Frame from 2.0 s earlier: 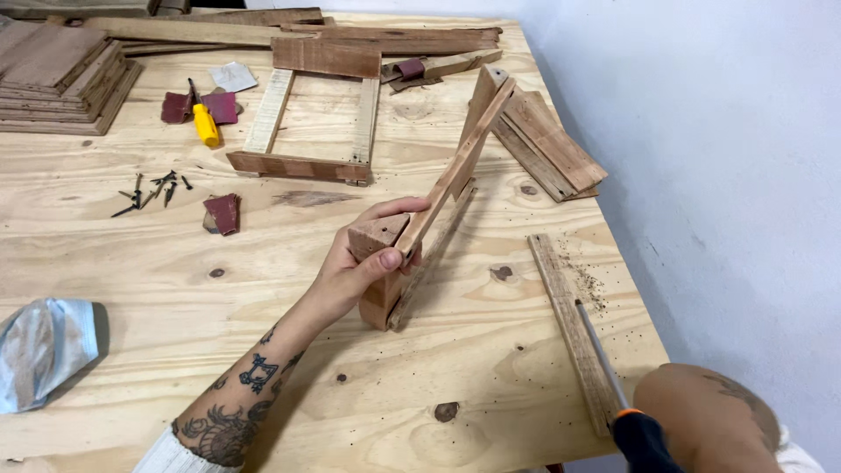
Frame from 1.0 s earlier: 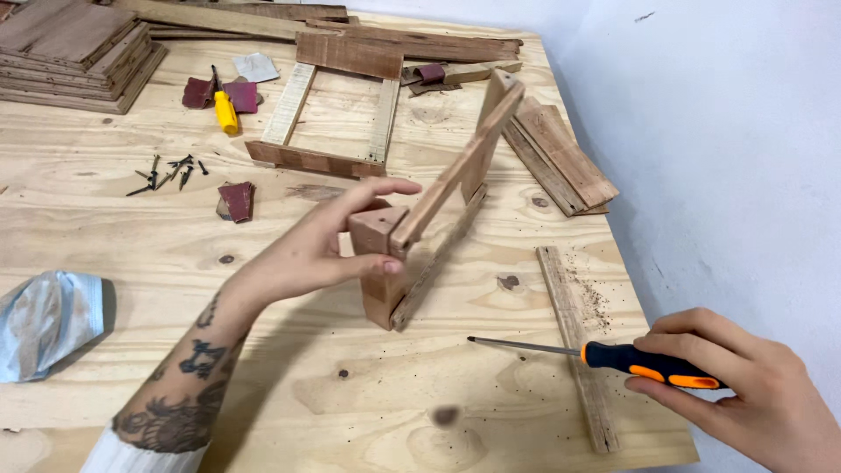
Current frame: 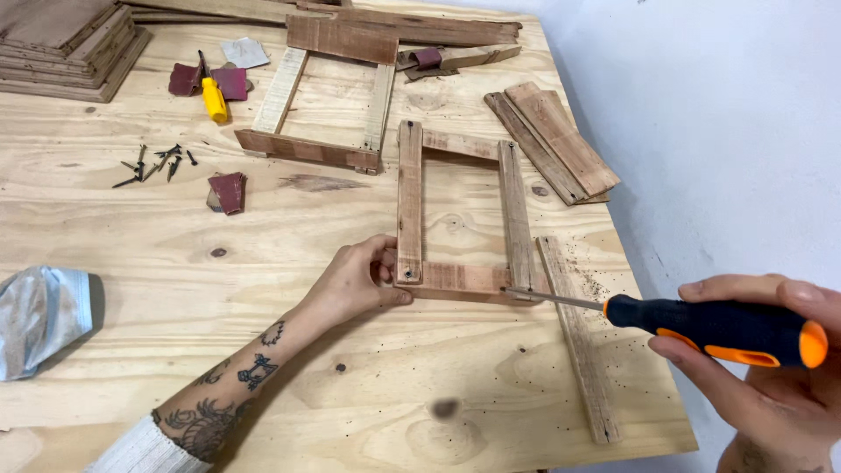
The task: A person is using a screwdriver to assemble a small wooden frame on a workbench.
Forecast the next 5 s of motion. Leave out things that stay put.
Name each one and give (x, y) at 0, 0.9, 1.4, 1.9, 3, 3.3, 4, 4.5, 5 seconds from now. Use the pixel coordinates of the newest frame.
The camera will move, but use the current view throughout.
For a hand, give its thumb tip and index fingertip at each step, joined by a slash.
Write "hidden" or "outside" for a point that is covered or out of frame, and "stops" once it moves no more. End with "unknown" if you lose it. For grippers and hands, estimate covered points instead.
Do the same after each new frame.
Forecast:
black and orange screwdriver: (670, 319) (519, 185) (520, 181) (521, 181) (565, 290) (601, 245) (580, 296) (578, 296) (589, 288)
left hand: (410, 304)/(407, 248) (439, 283)/(393, 202) (414, 301)/(414, 208) (417, 301)/(427, 224) (408, 310)/(406, 213) (414, 305)/(416, 220) (418, 308)/(421, 217) (416, 309)/(419, 219) (422, 312)/(427, 221)
right hand: (650, 350)/(792, 283) (493, 202)/(516, 165) (500, 198)/(515, 171) (499, 196)/(518, 163) (492, 285)/(488, 254) (547, 232)/(541, 203) (525, 299)/(508, 257) (523, 300)/(509, 262) (538, 299)/(517, 256)

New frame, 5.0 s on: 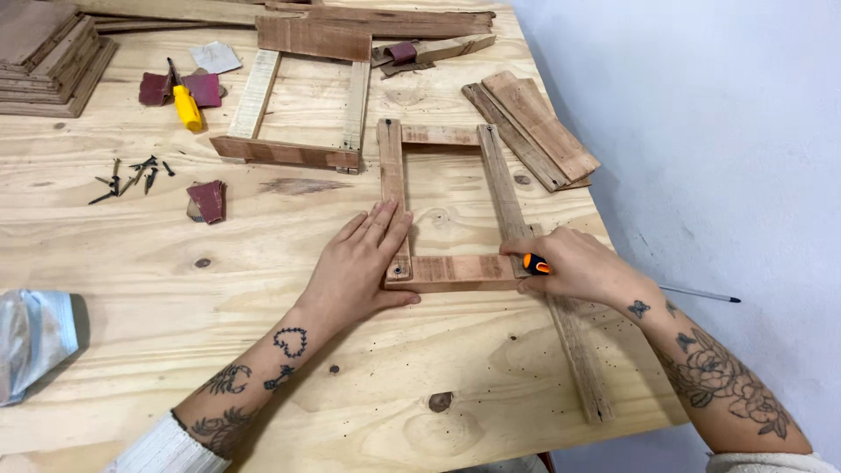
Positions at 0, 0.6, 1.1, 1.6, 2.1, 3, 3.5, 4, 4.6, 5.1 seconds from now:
black and orange screwdriver: (576, 272) (605, 237) (413, 186) (423, 169) (417, 169) (410, 164) (411, 168) (408, 175) (422, 172) (416, 181)
left hand: (413, 308)/(412, 217) (423, 302)/(409, 214) (422, 304)/(407, 214) (422, 301)/(408, 218) (422, 300)/(409, 218) (423, 303)/(412, 255) (424, 298)/(408, 263) (430, 298)/(404, 268) stops
right hand: (526, 286)/(503, 246) (548, 246)/(533, 185) (380, 104)/(405, 135) (403, 64)/(421, 101) (387, 62)/(415, 101) (419, 58)/(432, 98) (432, 70)/(445, 110) (400, 78)/(423, 112) (427, 64)/(452, 107) (394, 54)/(428, 113)

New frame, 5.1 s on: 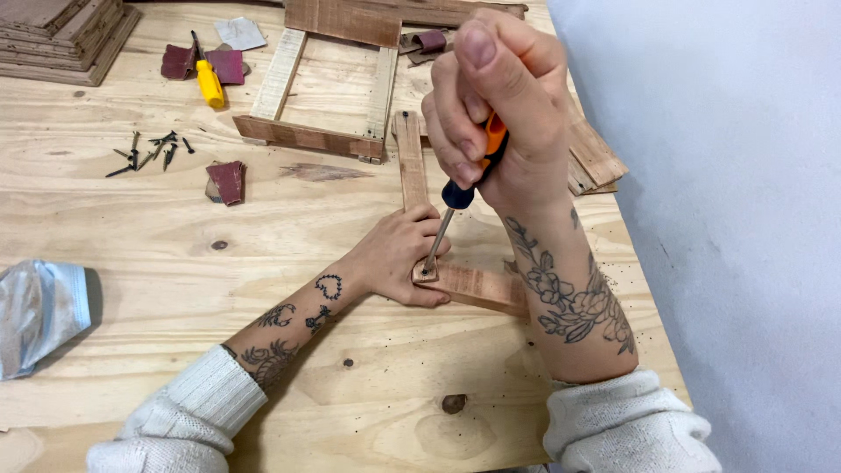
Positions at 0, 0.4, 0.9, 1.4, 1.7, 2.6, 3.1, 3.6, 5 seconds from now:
black and orange screwdriver: (469, 177) (484, 187) (483, 193) (501, 202) (713, 244) (630, 287) (638, 282) (651, 281) (478, 187)
left hand: (446, 301)/(428, 263) (446, 301)/(436, 261) (449, 298)/(432, 264) (460, 302)/(434, 274) (459, 303)/(442, 271) (444, 307)/(431, 267) (443, 299)/(432, 267) (442, 306)/(435, 262) (438, 310)/(428, 266)
right hand: (467, 35)/(487, 104) (500, 39)/(499, 117) (467, 104)/(496, 148) (469, 111)/(487, 150) (572, 273)/(653, 281) (523, 302)/(520, 268) (520, 292)/(523, 257) (539, 294)/(541, 262) (452, 78)/(497, 118)

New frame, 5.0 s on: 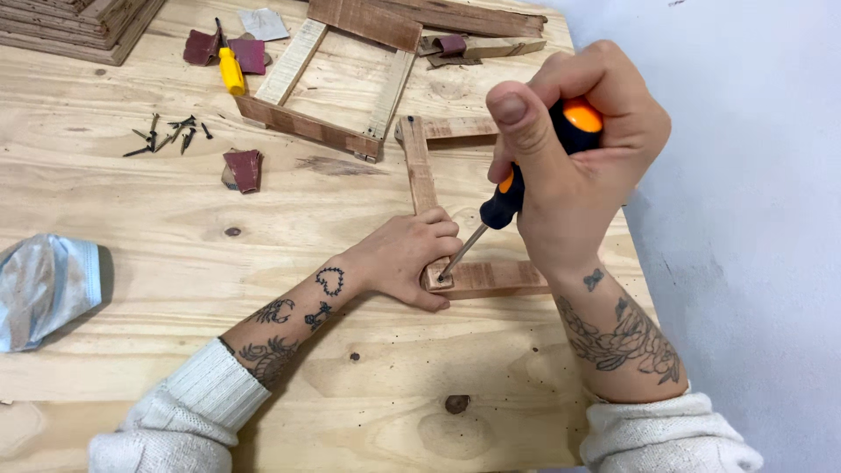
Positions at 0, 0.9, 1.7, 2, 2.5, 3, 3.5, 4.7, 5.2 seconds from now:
black and orange screwdriver: (515, 188) (487, 191) (450, 205) (528, 184) (526, 204) (543, 230) (550, 247) (552, 217) (524, 210)
wooden frame with brown slats: (481, 206) (478, 208) (499, 207) (491, 210) (488, 207) (481, 205) (487, 203) (455, 186) (449, 192)
left hand: (446, 310)/(438, 266) (449, 320)/(432, 266) (473, 310)/(455, 275) (459, 305)/(445, 271) (466, 304)/(438, 275) (465, 306)/(441, 277) (460, 296)/(441, 279) (454, 281)/(442, 255) (472, 211)/(453, 213)
right hand: (502, 80)/(537, 123) (532, 135)/(512, 189) (430, 114)/(434, 177) (634, 72)/(590, 133) (622, 94)/(582, 161) (616, 124)/(544, 191) (724, 306)/(641, 255) (599, 205)/(610, 221) (526, 170)/(553, 189)

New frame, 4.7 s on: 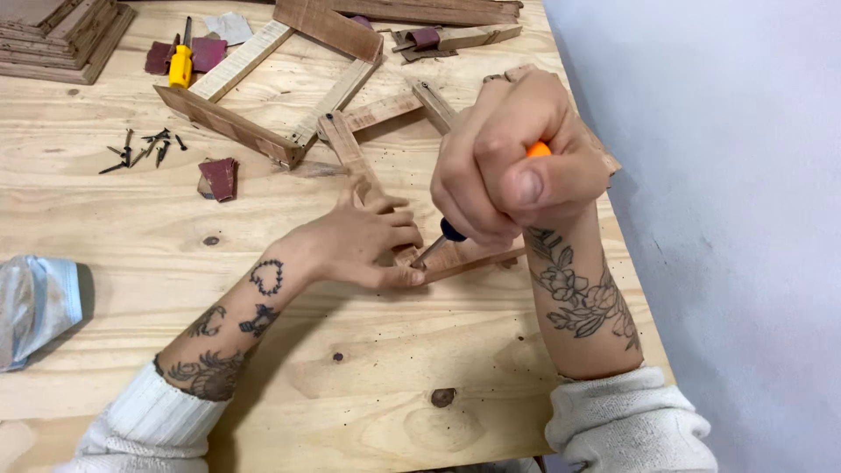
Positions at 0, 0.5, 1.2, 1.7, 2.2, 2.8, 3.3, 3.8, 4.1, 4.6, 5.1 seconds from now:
black and orange screwdriver: (473, 210) (449, 205) (477, 208) (771, 242) (635, 342) (573, 270) (489, 233) (521, 222) (551, 213) (573, 198) (580, 193)
wooden frame with brown slats: (424, 184) (424, 190) (433, 191) (413, 146) (431, 137) (429, 154) (388, 168) (380, 185) (397, 201) (417, 209) (420, 204)
left hand: (426, 279)/(419, 254) (448, 207)/(430, 210) (424, 299)/(372, 203) (378, 206)/(340, 154) (429, 177)/(397, 112) (414, 216)/(406, 162) (384, 165)/(366, 148) (348, 204)/(308, 131) (344, 229)/(319, 164) (379, 289)/(375, 216) (382, 292)/(393, 252)
right hand: (506, 195)/(536, 210) (440, 166)/(480, 181) (490, 178)/(529, 191) (764, 260)/(758, 277) (557, 307)/(572, 296) (498, 254)/(509, 174) (437, 240)/(413, 188) (445, 244)/(432, 235) (475, 232)/(460, 230) (493, 214)/(481, 219) (489, 216)/(485, 221)

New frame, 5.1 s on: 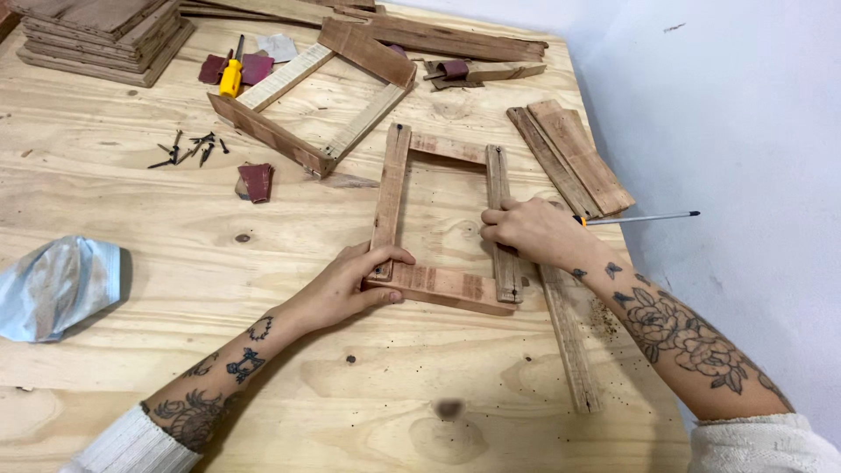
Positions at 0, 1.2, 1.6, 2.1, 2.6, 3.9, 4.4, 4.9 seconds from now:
black and orange screwdriver: (598, 221) (406, 167) (442, 172) (445, 183) (457, 176) (426, 213) (419, 210) (436, 212)
wooden frame with brown slats: (444, 218) (446, 227) (461, 224) (461, 223) (461, 222) (456, 222) (461, 222) (465, 233)
left hand: (403, 297)/(417, 260) (415, 305)/(416, 231) (438, 307)/(424, 273) (439, 310)/(427, 273) (439, 308)/(427, 274) (440, 179)/(396, 159) (432, 208)/(414, 214) (420, 195)/(412, 194)
right hand: (508, 236)/(504, 240) (391, 46)/(402, 80) (430, 55)/(447, 88) (434, 65)/(451, 100) (463, 49)/(473, 83) (510, 139)/(484, 183) (463, 131)/(456, 175) (507, 134)/(489, 181)

